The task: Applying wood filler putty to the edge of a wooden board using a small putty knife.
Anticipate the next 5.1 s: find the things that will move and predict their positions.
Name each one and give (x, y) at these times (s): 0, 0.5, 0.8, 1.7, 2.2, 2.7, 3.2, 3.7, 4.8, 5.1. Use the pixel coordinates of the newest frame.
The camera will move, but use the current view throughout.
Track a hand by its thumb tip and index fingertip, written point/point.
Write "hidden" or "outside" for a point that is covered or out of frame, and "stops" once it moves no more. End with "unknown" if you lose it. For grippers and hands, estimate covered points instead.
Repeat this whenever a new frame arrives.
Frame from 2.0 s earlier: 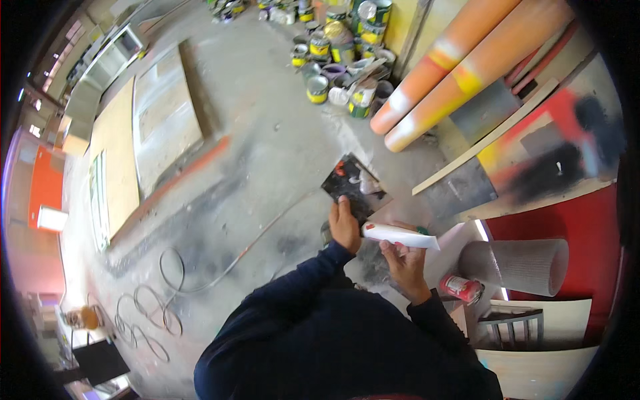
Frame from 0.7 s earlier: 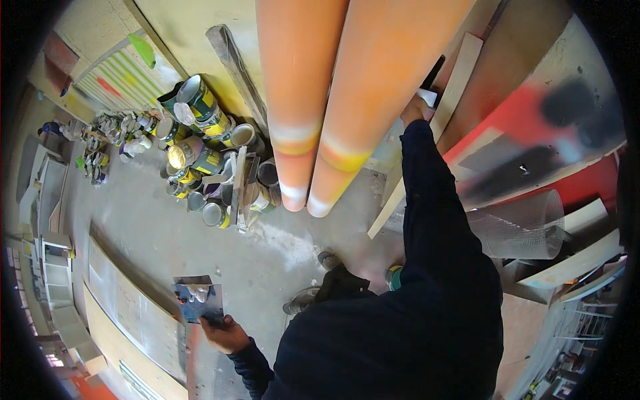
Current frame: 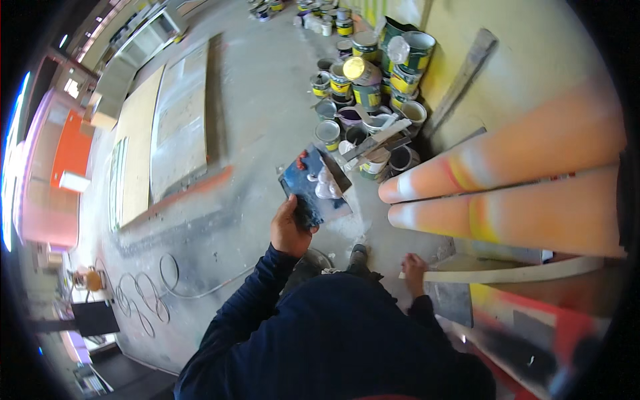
large dark metal mixing plate: (314, 189) (305, 198) (272, 184) (198, 108) (180, 82) (160, 68) (150, 74) (149, 71) stops
small metal putty scraper: (335, 172) (327, 181) (298, 159) (282, 107) (237, 67) (224, 49) (220, 38) (217, 25) (221, 32) (225, 30)
left hand: (288, 195)/(301, 194) (283, 203)/(298, 203) (253, 192)/(268, 191) (188, 117)/(195, 114) (172, 90)/(179, 86) (155, 75)/(159, 71) (145, 79)/(148, 76) (145, 74)/(147, 72) (149, 69)/(151, 67) (148, 70)/(150, 68)
right hand: (409, 258)/(408, 259) (341, 195)/(324, 193) (308, 161)/(299, 165) (293, 97)/(289, 101) (245, 53)/(244, 62) (230, 38)/(228, 45) (225, 29)/(224, 34) (222, 16)/(221, 21) (223, 24)/(224, 29) (228, 22)/(228, 27)

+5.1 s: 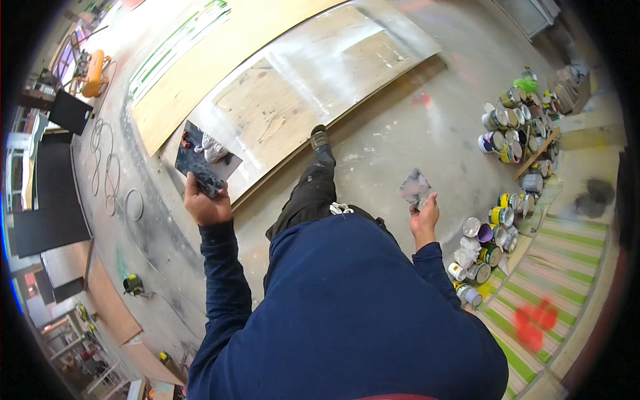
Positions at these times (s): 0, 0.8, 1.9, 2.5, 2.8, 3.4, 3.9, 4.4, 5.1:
large dark metal mixing plate: (206, 159) (250, 107) (356, 5) outside outside outside (414, 12) (381, 32) (376, 120)
small metal putty scraper: (416, 188) (419, 172) (465, 106) (485, 88) (483, 96) (491, 101) (478, 57) (426, 40) (376, 72)
left hand: (188, 174)/(196, 169) (230, 114)/(240, 111) (340, 3)/(347, 4) outside outside outside (404, 10)/(408, 9) (388, 41)/(375, 36) (386, 123)/(366, 117)
right hand: (436, 193)/(426, 189) (440, 174)/(430, 173) (482, 108)/(474, 110) (499, 92)/(491, 93) (498, 99)/(490, 100) (504, 105)/(497, 105) (482, 58)/(479, 54) (433, 35)/(424, 34) (382, 53)/(365, 54)

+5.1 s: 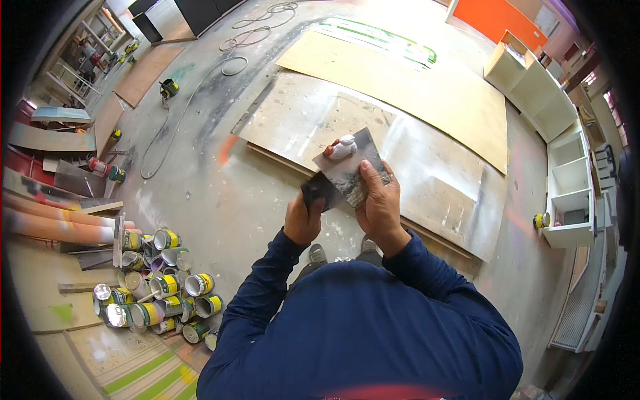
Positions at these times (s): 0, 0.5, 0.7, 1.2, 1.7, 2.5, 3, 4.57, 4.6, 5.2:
large dark metal mixing plate: (322, 190) (327, 159) (328, 163) (310, 168) (310, 171) (321, 173) (329, 180) (324, 168) stops
small metal putty scraper: (352, 166) (357, 173) (358, 173) (376, 167) (379, 156) (364, 168) (371, 173) (360, 177) (362, 175) (376, 163)
left hand: (323, 198)/(322, 183) (321, 168)/(323, 153) (321, 173)/(320, 156) (294, 179)/(295, 164) (285, 182)/(295, 166) (308, 182)/(310, 170) (316, 184)/(317, 173) (313, 178)/(318, 160) (308, 177)/(314, 160) (312, 178)/(309, 165)
right hand: (369, 161)/(364, 153) (364, 193)/(357, 180) (365, 195)/(358, 176) (385, 177)/(381, 161) (400, 155)/(387, 139) (374, 191)/(353, 177) (383, 193)/(361, 178) (372, 198)/(359, 179) (374, 197)/(360, 177) (385, 184)/(370, 171)

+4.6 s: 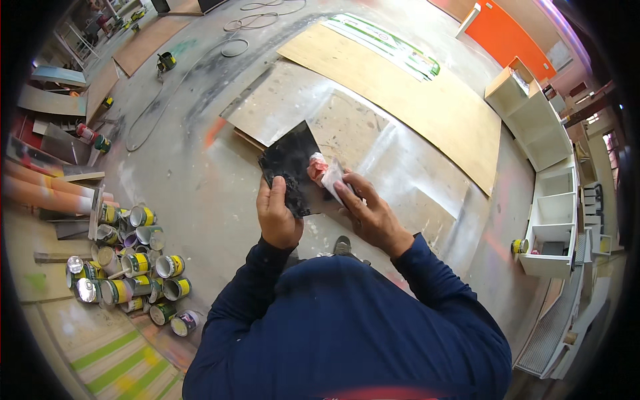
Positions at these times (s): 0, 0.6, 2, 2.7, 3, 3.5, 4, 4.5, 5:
large dark metal mixing plate: (295, 169) (297, 169) (321, 180) (308, 170) (317, 176) (290, 161) (320, 190) (304, 169) (300, 170)
small metal putty scraper: (337, 183) (353, 174) (360, 187) (359, 181) (362, 177) (379, 189) (385, 159) (357, 179) (354, 179)
left hand: (280, 178)/(288, 161) (283, 180)/(282, 165) (302, 179)/(316, 168) (295, 179)/(297, 164) (300, 182)/(304, 167) (273, 175)/(269, 158) (302, 191)/(298, 171) (284, 179)/(288, 163) (281, 178)/(284, 162)
right hand: (347, 207)/(334, 185) (360, 197)/(344, 181) (359, 210)/(370, 182) (369, 208)/(351, 193) (369, 206)/(352, 190) (386, 195)/(379, 177) (396, 168)/(390, 150) (353, 204)/(354, 172) (366, 206)/(351, 192)

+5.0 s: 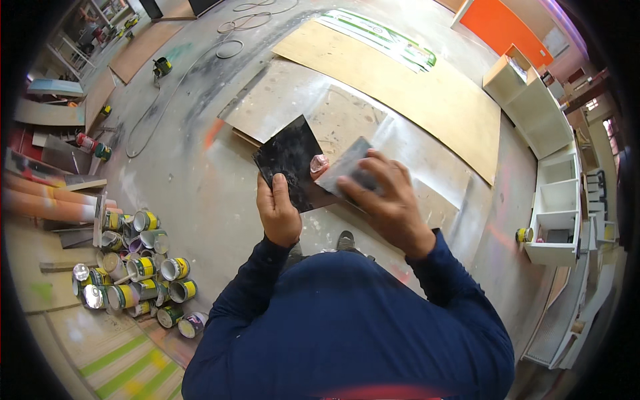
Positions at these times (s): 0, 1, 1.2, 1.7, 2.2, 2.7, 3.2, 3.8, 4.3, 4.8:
large dark metal mixing plate: (295, 165) (291, 154) (313, 170) (304, 168) (300, 160) (313, 167) (294, 150) (325, 178) (308, 165) (317, 170)
small metal putty scraper: (349, 171) (350, 187) (364, 176) (345, 183) (355, 177) (360, 173) (390, 188) (390, 152) (361, 174) (367, 173)
left hand: (276, 173)/(278, 158) (279, 175)/(269, 159) (306, 195)/(297, 178) (289, 173)/(299, 157) (285, 170)/(286, 155) (293, 170)/(302, 156) (276, 168)/(267, 150) (309, 186)/(316, 176) (287, 173)/(293, 156) (301, 181)/(304, 167)
right hand: (362, 198)/(346, 185) (368, 185)/(357, 176) (378, 172)/(367, 161) (355, 208)/(340, 189) (360, 204)/(344, 187) (370, 201)/(353, 181) (400, 192)/(393, 172) (395, 180)/(400, 153) (377, 196)/(364, 175) (375, 199)/(362, 179)

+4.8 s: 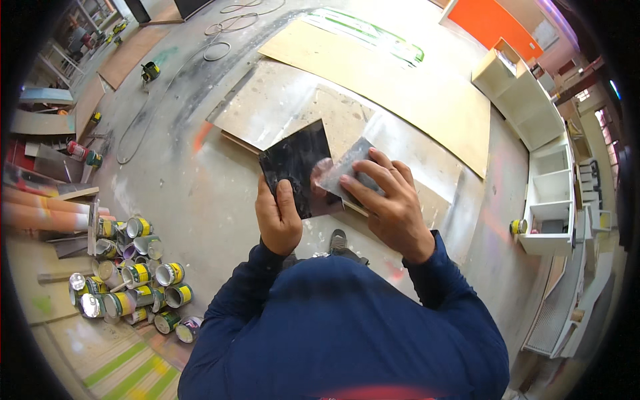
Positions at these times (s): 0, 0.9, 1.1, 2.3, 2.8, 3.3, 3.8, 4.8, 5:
large dark metal mixing plate: (300, 170) (309, 163) (317, 178) (302, 162) (288, 146) (305, 166) (296, 158) (300, 160) (292, 157)
small metal putty scraper: (350, 171) (358, 165) (390, 138) (345, 175) (359, 189) (379, 150) (352, 167) (334, 169) (347, 177)
left hand: (284, 182)/(287, 168) (302, 187)/(294, 170) (299, 181)/(298, 166) (282, 168)/(291, 153) (269, 165)/(259, 149) (284, 174)/(289, 160) (277, 169)/(279, 153) (281, 167)/(289, 150) (270, 163)/(278, 147)
right hand: (360, 197)/(344, 177) (378, 158)/(364, 150) (400, 154)/(390, 136) (358, 198)/(340, 173) (382, 182)/(367, 176) (400, 163)/(393, 140) (351, 188)/(348, 159) (362, 197)/(334, 179) (366, 190)/(346, 168)

